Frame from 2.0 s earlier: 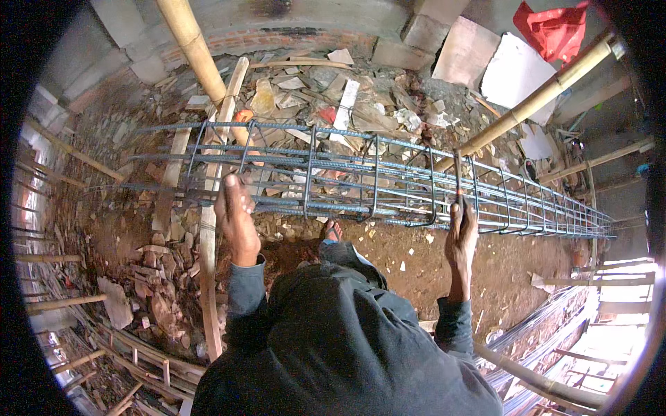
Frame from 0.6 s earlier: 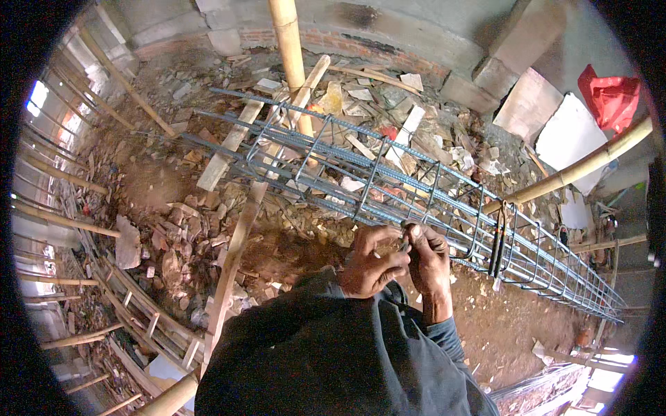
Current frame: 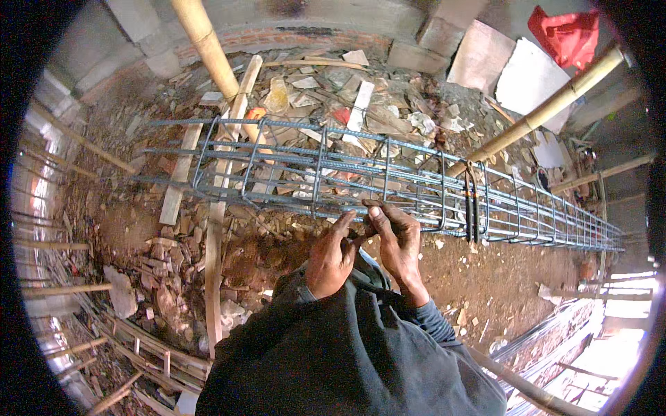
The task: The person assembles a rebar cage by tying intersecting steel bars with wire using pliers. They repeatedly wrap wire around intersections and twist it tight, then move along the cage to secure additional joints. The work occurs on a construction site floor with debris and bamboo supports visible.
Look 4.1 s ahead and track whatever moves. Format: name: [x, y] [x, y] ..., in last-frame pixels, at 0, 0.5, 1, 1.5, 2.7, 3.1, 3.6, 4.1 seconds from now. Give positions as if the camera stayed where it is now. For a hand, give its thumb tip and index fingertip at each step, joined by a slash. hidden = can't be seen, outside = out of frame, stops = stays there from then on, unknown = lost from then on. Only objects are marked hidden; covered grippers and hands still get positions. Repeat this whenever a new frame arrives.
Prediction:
thin piece of tie wire: [363, 216] [376, 213] [376, 219] [372, 205] [375, 184] [379, 182] [382, 189] [385, 182]
left hand: [353, 240]/[355, 224] [369, 229]/[369, 227] [369, 232]/[372, 241] [376, 214]/[379, 220] [363, 195]/[359, 188] [366, 197]/[363, 189] [367, 199]/[365, 191] [377, 188]/[380, 177]
right hand: [374, 208]/[366, 209] [384, 204]/[382, 196] [381, 201]/[376, 199] [378, 194]/[373, 190] [386, 178]/[385, 176] [391, 174]/[390, 171] [401, 176]/[399, 173] [392, 183]/[397, 174]

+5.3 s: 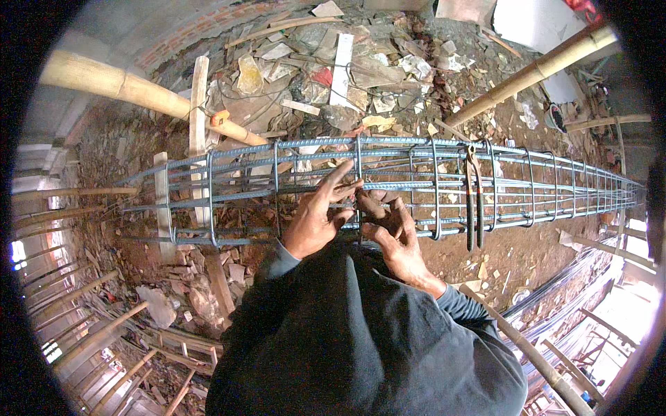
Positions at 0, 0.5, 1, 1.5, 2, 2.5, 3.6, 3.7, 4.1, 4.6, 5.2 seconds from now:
long-handled tying pliers: [473, 193] [473, 193] [473, 193] [473, 193] [473, 193] [479, 180] [430, 172] [431, 172] [432, 165] [435, 166] [418, 168]
thin piece of tie wire: [358, 198] [365, 192] [365, 185] [362, 187] [364, 185] [363, 187] [376, 182] [377, 181] [374, 179] [377, 181] [369, 183]
left hand: [348, 212]/[351, 165] [353, 201]/[356, 187] [353, 199]/[357, 191] [355, 178]/[355, 172] [365, 178]/[378, 151] [250, 185]/[243, 169] [278, 196]/[264, 186] [279, 196]/[265, 186] stops
right hand: [369, 227]/[373, 196] [382, 195]/[382, 182] [371, 181]/[367, 168] [375, 199]/[383, 171] [407, 198]/[421, 166] [480, 213]/[484, 181] [451, 175]/[428, 164] [453, 172]/[428, 163] [458, 162]/[429, 158] [458, 163]/[435, 158] [445, 165]/[423, 150]

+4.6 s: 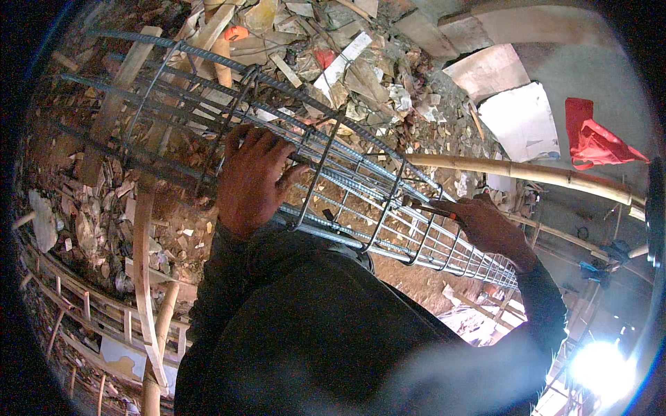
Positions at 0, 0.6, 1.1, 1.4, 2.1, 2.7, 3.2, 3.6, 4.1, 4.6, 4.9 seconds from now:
long-handled tying pliers: [441, 211] [429, 206] [428, 216] [432, 211] [433, 212] [438, 207] [432, 216] stops
right hand: [458, 218]/[439, 204] [451, 216]/[436, 194] [444, 244]/[443, 216] [460, 231]/[454, 207] [448, 230]/[455, 227] [467, 223]/[461, 195] [454, 233]/[456, 219] [448, 251]/[449, 235] [450, 264]/[442, 243] [460, 239]/[465, 217] [453, 252]/[457, 237]

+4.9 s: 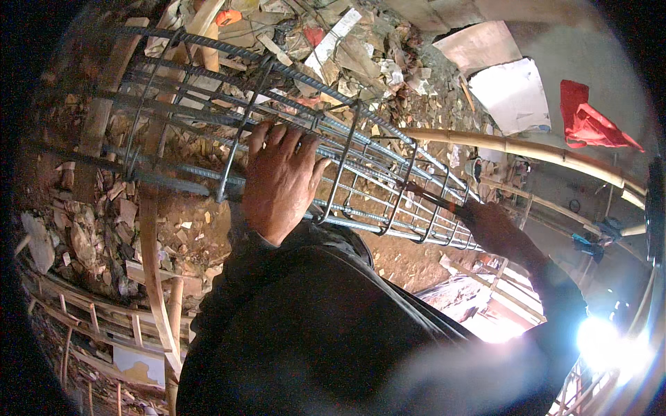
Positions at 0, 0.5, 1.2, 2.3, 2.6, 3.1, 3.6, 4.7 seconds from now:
long-handled tying pliers: [442, 202] [439, 209] [446, 215] [433, 206] [438, 206] [426, 207] [446, 203] [442, 214]
left hand: [326, 163]/[312, 142] [326, 160]/[310, 141] [325, 160]/[311, 144] [305, 160]/[295, 143] [300, 159]/[290, 144] [304, 155]/[295, 140] [210, 211]/[203, 209] [137, 180]/[136, 171]
right hand: [461, 230]/[463, 216] [456, 238]/[458, 212] [451, 232]/[445, 243] [438, 225]/[435, 217] [433, 219]/[445, 217] [420, 221]/[437, 219] [438, 217]/[453, 210] [273, 273]/[267, 251]

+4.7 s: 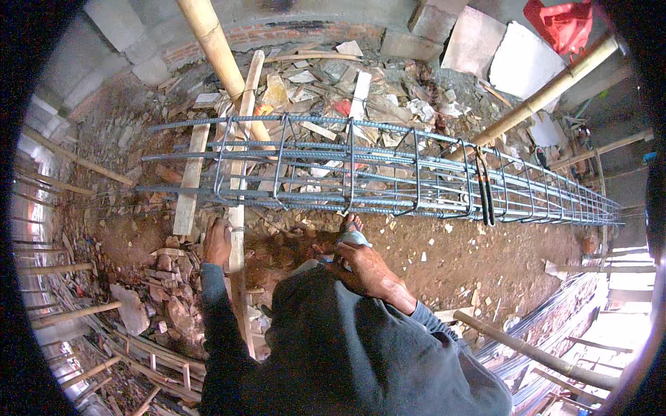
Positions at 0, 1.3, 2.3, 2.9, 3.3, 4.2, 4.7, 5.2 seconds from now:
left hand: [227, 226]/[226, 221] [228, 232]/[227, 226] [251, 236]/[226, 219] [253, 235]/[223, 222] [252, 238]/[224, 224] [254, 233]/[227, 219] [255, 229]/[236, 218] [244, 232]/[223, 223]
right hand: [334, 267]/[326, 248] [311, 263]/[303, 251] [244, 228]/[242, 221] [250, 229]/[246, 221] [246, 232]/[247, 222] [238, 222]/[238, 216] [218, 170]/[223, 172] [466, 19]/outside

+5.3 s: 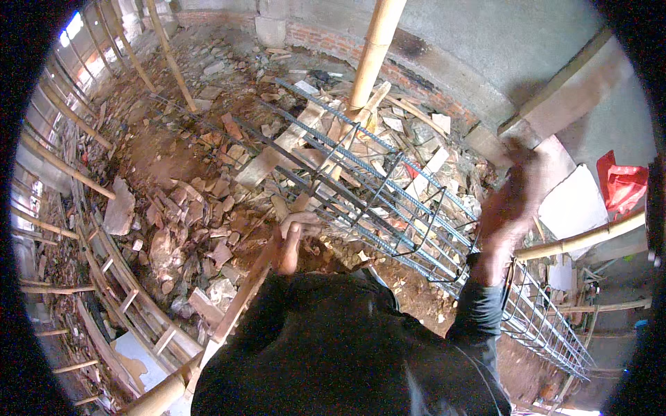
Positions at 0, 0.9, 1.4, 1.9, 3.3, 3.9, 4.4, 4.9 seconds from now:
thin piece of tie wire: hidden hidden [385, 196] [368, 213] [423, 234] [452, 235] [469, 207] [457, 206]
left hand: [297, 225]/[310, 207] [307, 123]/[312, 141] [357, 209]/[357, 225] [360, 225]/[357, 241] [366, 261]/[360, 256] [386, 271]/[383, 272] [342, 254]/[333, 252] [309, 255]/[309, 212]
right hand: [493, 184]/[499, 158] [353, 278]/[346, 251] [415, 181]/[402, 172] [379, 202]/[377, 220] [504, 192]/[499, 175] [536, 190]/[547, 179] [507, 192]/[496, 183] [508, 197]/[501, 187]

